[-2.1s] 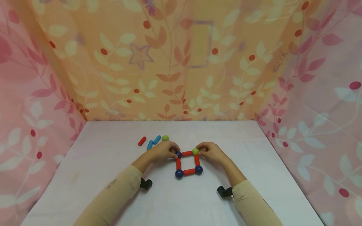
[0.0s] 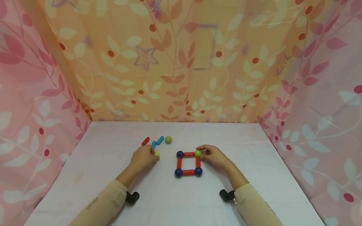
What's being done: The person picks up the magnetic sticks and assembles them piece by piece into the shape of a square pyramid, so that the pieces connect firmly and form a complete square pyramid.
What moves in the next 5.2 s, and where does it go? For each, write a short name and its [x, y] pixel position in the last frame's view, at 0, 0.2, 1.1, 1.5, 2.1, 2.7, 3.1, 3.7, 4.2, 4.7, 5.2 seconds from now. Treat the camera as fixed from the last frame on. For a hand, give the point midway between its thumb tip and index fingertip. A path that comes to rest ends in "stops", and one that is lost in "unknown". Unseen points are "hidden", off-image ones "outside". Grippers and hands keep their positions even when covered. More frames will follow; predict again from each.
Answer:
yellow-green magnetic stick: [156, 154] [157, 154] [161, 153] [168, 157] [177, 165] [179, 166] [180, 167] [181, 166] [182, 167] [190, 173] [195, 171]
left hand: [155, 157] [155, 157] [160, 156] [168, 159] [177, 166] [178, 168] [180, 169] [181, 169] [182, 170] [181, 166] [177, 165]
right hand: [198, 154] [197, 154] [197, 154] [198, 154] [197, 153] [197, 153] [197, 152] [199, 165] [198, 168] [201, 166] [201, 161]

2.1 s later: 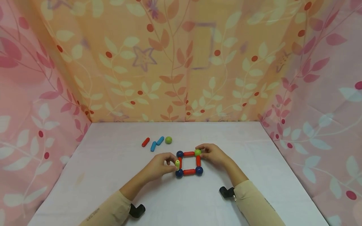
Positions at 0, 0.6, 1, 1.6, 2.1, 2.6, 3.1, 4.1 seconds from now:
yellow-green magnetic stick: [178, 165] [179, 167] [181, 167] [181, 166] [182, 167] [191, 173] [196, 171] [199, 166]
left hand: [177, 167] [179, 169] [181, 170] [181, 169] [182, 170] [181, 167] [177, 165] [161, 149]
right hand: [197, 153] [197, 153] [197, 152] [200, 165] [198, 168] [202, 166] [202, 161] [200, 156]

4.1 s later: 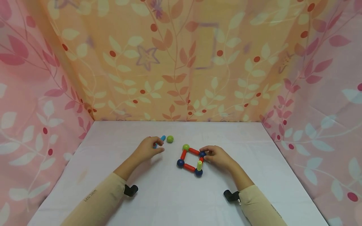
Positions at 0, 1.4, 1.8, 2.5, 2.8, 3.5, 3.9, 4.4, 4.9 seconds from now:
red magnetic stick: hidden [147, 138] [151, 135] [173, 146] [178, 150] [183, 155] stops
left hand: [162, 147] [147, 140] [152, 137] [174, 149] [178, 153] [183, 158] stops
right hand: [201, 155] [201, 155] [201, 155] [201, 154] [201, 154] [201, 154] [199, 151] [204, 166] [199, 168]

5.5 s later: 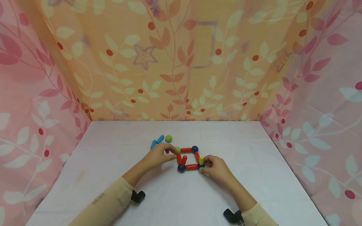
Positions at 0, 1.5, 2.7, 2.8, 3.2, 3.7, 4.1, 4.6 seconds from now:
yellow-green magnetic stick: [201, 160] [203, 154] [203, 153] stops
red magnetic stick: [184, 161] [193, 165] stops
light blue magnetic stick: [153, 144] [154, 144] [166, 149] [169, 151] [175, 157] [177, 160] stops
left hand: [175, 155] [153, 145] [165, 151] [168, 154] [175, 159] [176, 162] stops
right hand: [200, 167] [203, 159] [203, 158] [203, 158] [204, 158] [204, 158] [205, 161] [195, 171]

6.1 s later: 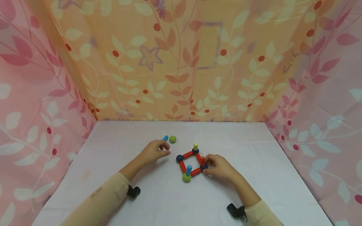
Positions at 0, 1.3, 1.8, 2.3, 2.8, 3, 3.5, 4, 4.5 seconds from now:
yellow-green magnetic stick: [196, 146] [191, 146] [191, 146] [191, 146] [191, 146] [191, 146] [188, 146] [186, 146] [183, 147]
red magnetic stick: [203, 161] [205, 155] [205, 154] [205, 154] [205, 154] [205, 154] [203, 151] [201, 150] [198, 150]
light blue magnetic stick: [188, 171] [201, 169] [201, 169] [201, 169] [201, 169] [201, 169] [202, 167] stops
light blue magnetic stick: [165, 139] [164, 139] [161, 137] [175, 146] [182, 154] [183, 157] [184, 160] [184, 160] [182, 162]
left hand: [168, 151] [162, 141] [159, 140] [174, 149] [181, 157] [183, 159] [183, 162] [182, 165] [180, 168]
right hand: [203, 169] [206, 160] [206, 160] [206, 159] [205, 158] [205, 158] [203, 155] [207, 161] [201, 169]

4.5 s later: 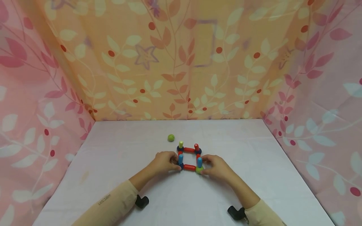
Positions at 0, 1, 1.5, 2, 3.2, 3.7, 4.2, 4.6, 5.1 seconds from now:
square frame of red magnetic sticks and balls: [189, 159] [182, 161] stops
yellow-green magnetic stick: [181, 145] [171, 148] [171, 148] [171, 148] [178, 151] stops
red magnetic stick: [196, 148] [187, 148] [187, 148] [187, 148] [185, 150] stops
light blue magnetic stick: [200, 163] [192, 162] [188, 161] stops
left hand: [179, 166] [174, 165] [178, 164] [170, 153] [178, 153] [178, 158] [179, 161] [179, 161] [176, 151]
right hand: [199, 167] [191, 164] [187, 163] [190, 148] [184, 153] [186, 155] [185, 155] [184, 155] [186, 153]

